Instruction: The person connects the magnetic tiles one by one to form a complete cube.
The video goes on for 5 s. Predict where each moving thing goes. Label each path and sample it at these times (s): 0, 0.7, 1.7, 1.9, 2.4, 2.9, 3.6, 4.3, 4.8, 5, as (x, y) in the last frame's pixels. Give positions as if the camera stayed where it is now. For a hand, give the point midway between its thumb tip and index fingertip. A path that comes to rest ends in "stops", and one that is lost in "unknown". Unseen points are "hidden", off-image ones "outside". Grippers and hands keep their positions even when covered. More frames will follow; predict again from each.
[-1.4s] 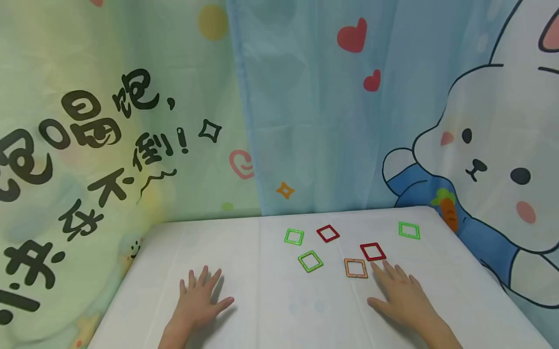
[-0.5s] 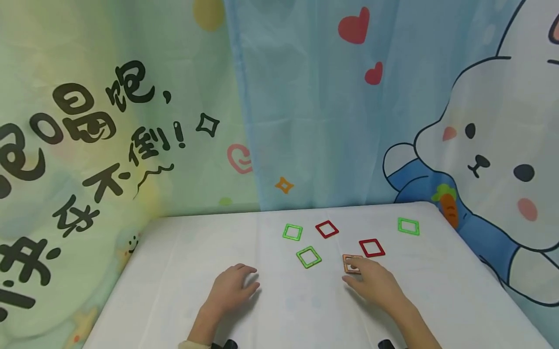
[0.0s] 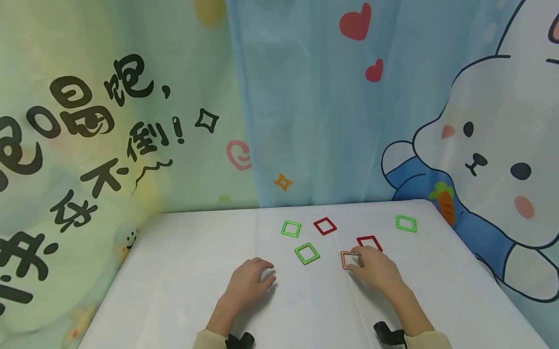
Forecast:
orange square magnetic tile: (352, 261) (352, 261) (339, 271) (330, 278) (312, 283) (298, 287) (296, 290) stops
left hand: (293, 267) (301, 272) (298, 273) (304, 277) (307, 278) (305, 278) (305, 284) stops
right hand: (364, 257) (371, 258) (354, 266) (348, 273) (332, 277) (318, 282) (315, 285) (321, 270) (322, 248) (323, 250)

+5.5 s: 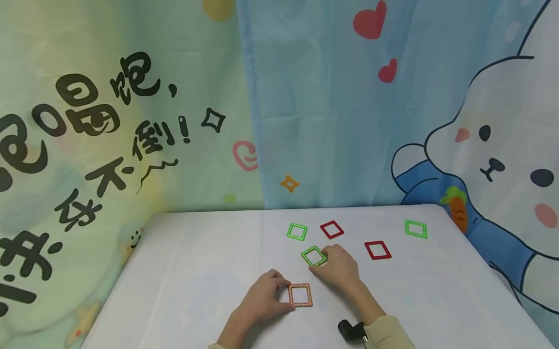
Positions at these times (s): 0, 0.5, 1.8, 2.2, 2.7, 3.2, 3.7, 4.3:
green and red square magnetic tile: (314, 256) (315, 255) (312, 260) (299, 269) (299, 272) (300, 277) stops
right hand: (332, 255) (335, 254) (337, 259) (326, 264) (324, 268) (325, 272) stops

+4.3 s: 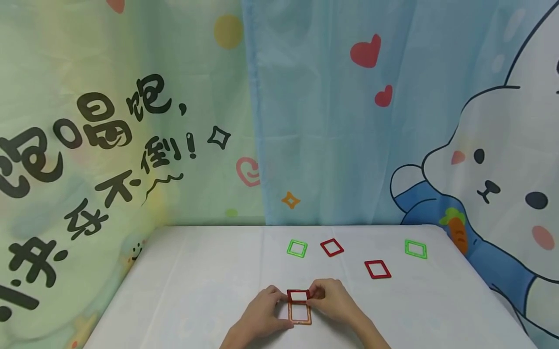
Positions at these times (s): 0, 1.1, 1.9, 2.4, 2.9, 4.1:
orange square magnetic tile: (300, 312) (300, 313) (299, 317) (304, 323) (304, 324) (306, 317)
green and red square magnetic tile: (298, 296) (299, 297) (298, 300) (298, 306) stops
right hand: (323, 291) (322, 293) (321, 293) (319, 296) (328, 304) (327, 299)

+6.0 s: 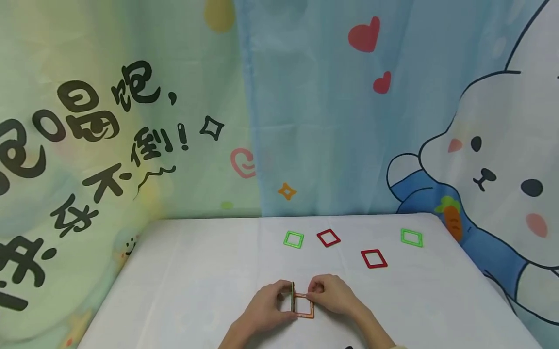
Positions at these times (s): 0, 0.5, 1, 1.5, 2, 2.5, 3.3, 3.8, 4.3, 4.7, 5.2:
red square magnetic tile: (328, 238) (328, 238) (328, 238) (328, 238) (327, 237) (328, 238) (325, 243) (317, 258) (316, 275) (314, 285) (309, 285)
right hand: (323, 286) (324, 286) (327, 278) (338, 254) (342, 244) (345, 237) (344, 240) (336, 255) (333, 270) (330, 273) (326, 275)

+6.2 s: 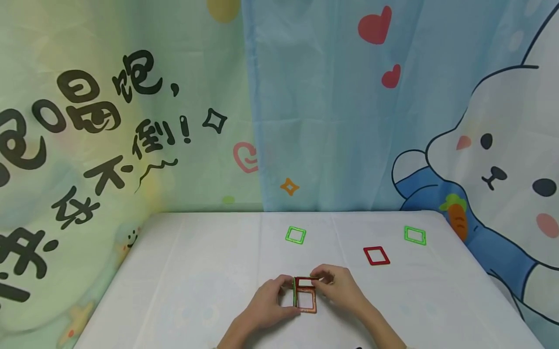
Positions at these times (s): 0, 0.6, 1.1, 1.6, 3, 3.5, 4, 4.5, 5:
green and red square magnetic tile: (294, 292) (294, 292) (295, 292) (295, 291) (294, 292) (294, 292) (295, 292) (296, 296) (298, 305)
right hand: (327, 273) (326, 274) (327, 276) (327, 276) (328, 286) stops

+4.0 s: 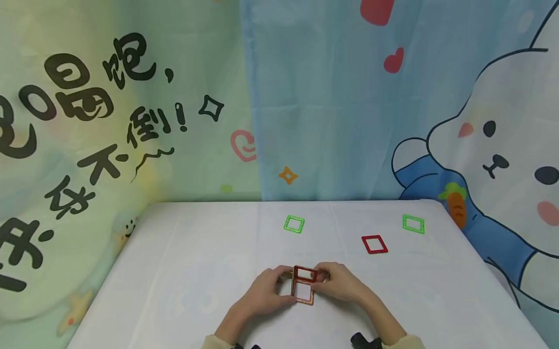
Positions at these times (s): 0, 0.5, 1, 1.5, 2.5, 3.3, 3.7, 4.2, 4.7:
orange square magnetic tile: (304, 292) (305, 294) (309, 299) (312, 301) (312, 302) stops
green and red square magnetic tile: (293, 281) (294, 286) (297, 294) (300, 300) (304, 305) (308, 309) stops
red square magnetic tile: (305, 274) (306, 277) (305, 280) (305, 282) (303, 284) (303, 289) stops
left hand: (312, 276) (312, 280) (311, 275) (312, 277) (313, 281) (314, 287) stops
right hand: (327, 274) (327, 274) (329, 274) (329, 274) (332, 273) (406, 225) (425, 217) (436, 224) (428, 224)

